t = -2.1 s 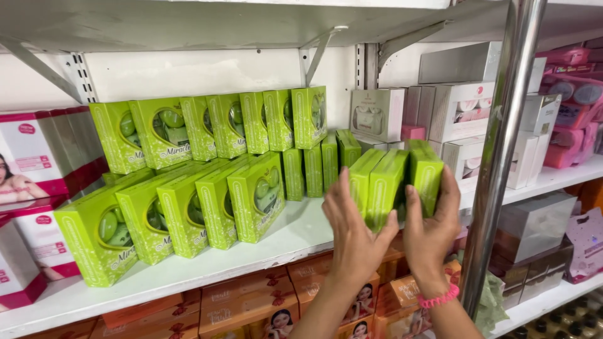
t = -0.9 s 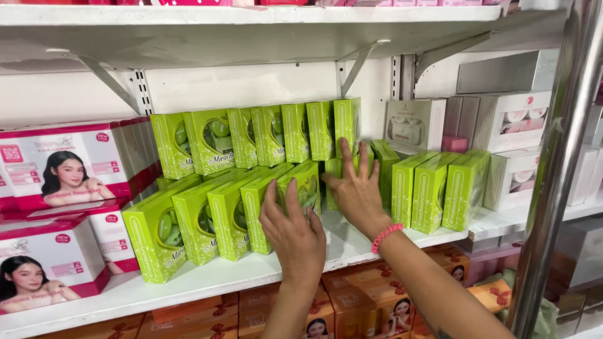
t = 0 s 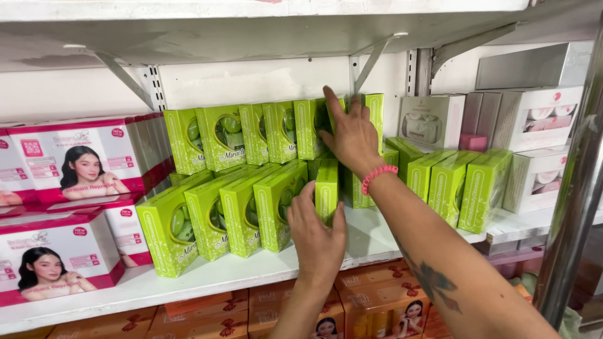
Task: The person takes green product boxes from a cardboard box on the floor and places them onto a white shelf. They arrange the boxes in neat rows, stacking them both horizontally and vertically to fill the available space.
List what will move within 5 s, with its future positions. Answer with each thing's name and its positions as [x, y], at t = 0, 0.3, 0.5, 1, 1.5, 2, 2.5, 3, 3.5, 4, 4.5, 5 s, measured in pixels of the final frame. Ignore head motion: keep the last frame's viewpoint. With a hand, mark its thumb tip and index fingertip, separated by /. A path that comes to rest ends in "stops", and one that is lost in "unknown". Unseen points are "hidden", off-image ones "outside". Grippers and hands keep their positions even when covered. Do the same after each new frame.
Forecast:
green product box: [327, 191] [327, 189] [332, 193] [385, 167] [494, 96] [484, 119] [467, 125] stops
green product box: [335, 122] [348, 121] [371, 130] [506, 125] [535, 111] [530, 113] [511, 124] stops
green product box: [311, 128] [311, 128] [311, 128] [311, 128] [311, 128] [311, 128] [311, 128] [321, 122] [317, 127] [319, 182] [332, 179] [329, 187]
left hand: [342, 206]/[314, 182] [340, 206]/[311, 184] [343, 206]/[310, 186] [403, 191]/[374, 175] [516, 108]/[479, 90] [500, 148]/[451, 109] [334, 156]/[311, 129] [330, 142]/[302, 127] [329, 144]/[305, 127] [329, 209]/[310, 195] [343, 202]/[319, 180] [295, 209]/[257, 185]
right hand: [323, 135]/[329, 89] [346, 120]/[358, 89] [377, 138]/[401, 102] [510, 145]/[574, 110] [526, 113]/[565, 88] [509, 131]/[564, 94] [372, 167]/[380, 138] [334, 194]/[338, 194] [345, 193]/[337, 179] [355, 173]/[353, 158] [374, 151]/[389, 108] [307, 196]/[311, 169]

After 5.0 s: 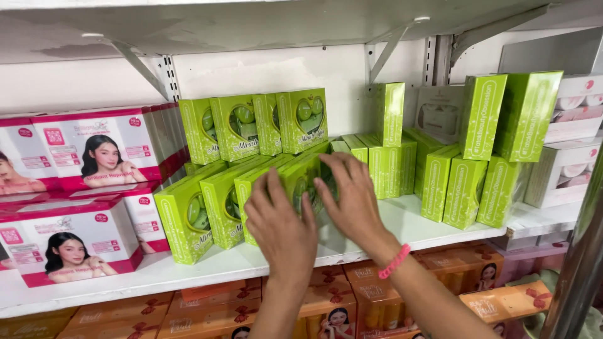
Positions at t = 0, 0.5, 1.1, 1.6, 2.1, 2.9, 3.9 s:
bunch of three green boxes: [254, 200] [258, 199] [275, 195] [278, 191] [365, 205] [409, 192] [409, 192]
green product box: [188, 216] [188, 216] [188, 216] [188, 216] [188, 216] [188, 216] [328, 189]
left hand: [306, 195]/[270, 171] [262, 219]/[219, 199] [249, 216]/[217, 193] [253, 218]/[226, 195] [349, 251]/[311, 215] [281, 194]/[241, 169] [322, 232]/[294, 200]
right hand: [318, 183]/[322, 156] [256, 215]/[300, 157] [263, 219]/[291, 151] [259, 212]/[283, 158] [356, 238]/[388, 181] [397, 210]/[445, 159] [314, 256]/[335, 201]

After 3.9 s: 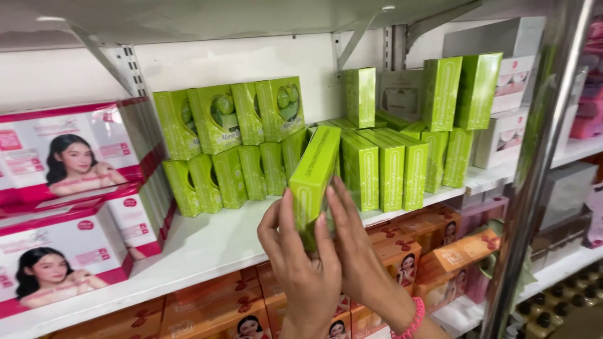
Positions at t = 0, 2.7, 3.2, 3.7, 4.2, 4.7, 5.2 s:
green product box: [316, 181] outside hidden hidden hidden hidden hidden
green product box: [175, 124] [175, 124] [175, 124] [175, 124] [175, 124] [191, 134] [213, 130]
green product box: [215, 118] [215, 118] [215, 118] [215, 118] [215, 118] [223, 127] [237, 125]
green product box: [248, 113] [248, 113] [248, 113] [248, 113] [248, 113] [252, 123] [264, 119]
green product box: [280, 108] [280, 108] [280, 108] [280, 108] [280, 108] [283, 117] [290, 116]
long row of green boxes: [237, 175] [237, 175] [237, 175] [244, 182] [239, 185] [247, 186] [253, 189]
left hand: [320, 221]/[290, 194] outside [515, 310]/[500, 274] [228, 184]/[170, 170] [240, 190]/[158, 173] [246, 191]/[160, 167] [231, 189]/[218, 186]
right hand: [310, 245]/[331, 190] outside outside [375, 268]/[407, 225] [268, 160]/[307, 127] [270, 179]/[305, 135] [274, 163]/[300, 129]

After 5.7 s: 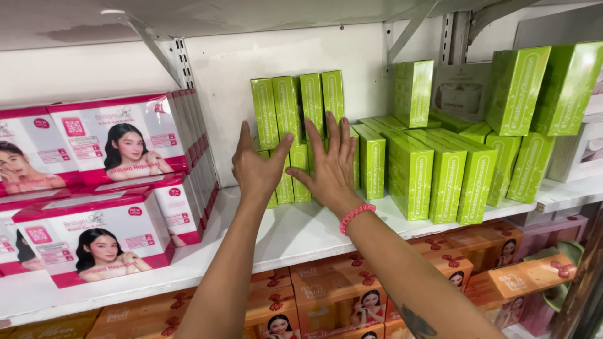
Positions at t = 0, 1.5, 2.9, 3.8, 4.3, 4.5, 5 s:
green product box: [286, 109] [291, 97] [218, 135] [238, 145] [244, 139] [201, 141] [216, 163]
green product box: [312, 104] [312, 104] [244, 120] [267, 136] [277, 144] stops
left hand: [288, 137]/[243, 124] [326, 122]/[279, 94] [252, 165]/[218, 149] [282, 178]/[224, 156] [251, 177]/[225, 149] [226, 172]/[188, 159] [235, 167]/[197, 159]
right hand: [288, 174]/[309, 119] [319, 156]/[333, 116] [307, 148]/[322, 118] [269, 186]/[284, 134] [281, 179]/[271, 159] [279, 183]/[260, 158] [284, 184]/[261, 167]

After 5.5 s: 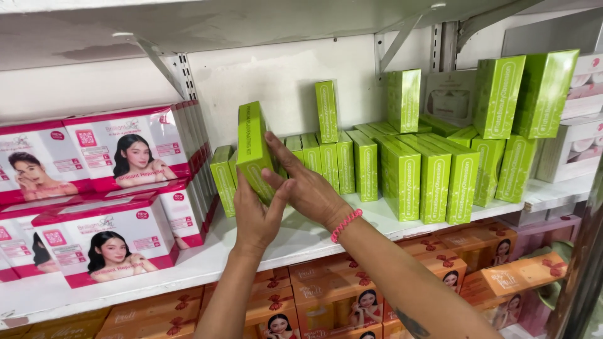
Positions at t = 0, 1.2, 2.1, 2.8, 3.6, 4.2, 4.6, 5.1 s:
green product box: [254, 151] [226, 124] [223, 129] stops
long row of green boxes: [301, 160] [293, 171] [290, 169] [287, 170] [279, 173] [274, 178] [304, 174] [304, 174]
left hand: [290, 183]/[263, 160] [244, 142]/[210, 149] [275, 173]/[211, 153] [266, 191]/[217, 154] [279, 198]/[260, 169] [290, 214]/[273, 154] [325, 204]/[291, 156] [443, 202]/[399, 168]
right hand: [284, 178]/[256, 174] [330, 178]/[357, 145] [326, 170]/[365, 147] [333, 166]/[356, 143] [312, 158]/[348, 119] [289, 204]/[277, 157] [301, 179]/[303, 128] [426, 130]/[437, 117]

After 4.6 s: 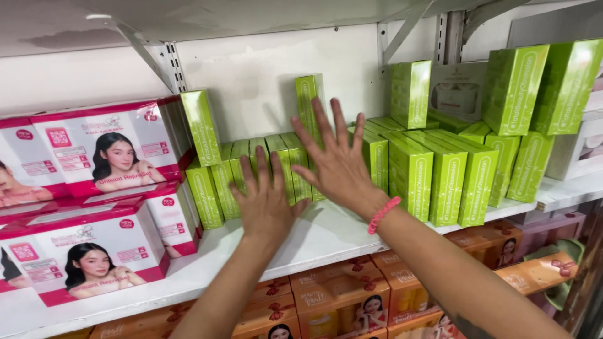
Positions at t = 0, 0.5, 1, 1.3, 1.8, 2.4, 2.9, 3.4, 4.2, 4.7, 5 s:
green product box: [410, 94] [410, 94] [410, 94] [410, 94] [410, 94] [410, 94] [410, 94] [410, 94] [427, 90] stops
green product box: [375, 162] [375, 162] [375, 162] [375, 162] [375, 162] [375, 162] [375, 162] [342, 156] [344, 166] stops
bunch of three green boxes: [442, 179] [442, 179] [458, 178] [454, 175] [413, 176] [371, 189] [261, 206] [261, 218] stops
short row of green boxes: [386, 126] [386, 126] [386, 126] [386, 126] [386, 126] [386, 126] [386, 126] [391, 146] [400, 150] stops
left hand: [313, 201]/[277, 151] [435, 197]/[389, 163] [464, 181]/[396, 150] [455, 189]/[393, 146] [420, 196]/[367, 152] [374, 221]/[304, 147] [251, 220]/[207, 166] [372, 200]/[369, 149] [404, 183]/[407, 129] [405, 184]/[415, 137] [408, 184]/[413, 141]
right hand: [287, 175]/[288, 122] [417, 123]/[428, 110] [464, 150]/[483, 116] [447, 179]/[495, 149] [422, 178]/[450, 148] [388, 223]/[385, 182] [325, 230]/[320, 203] [377, 177]/[377, 134] [405, 170]/[451, 133] [417, 181]/[435, 143] [415, 185]/[428, 145]

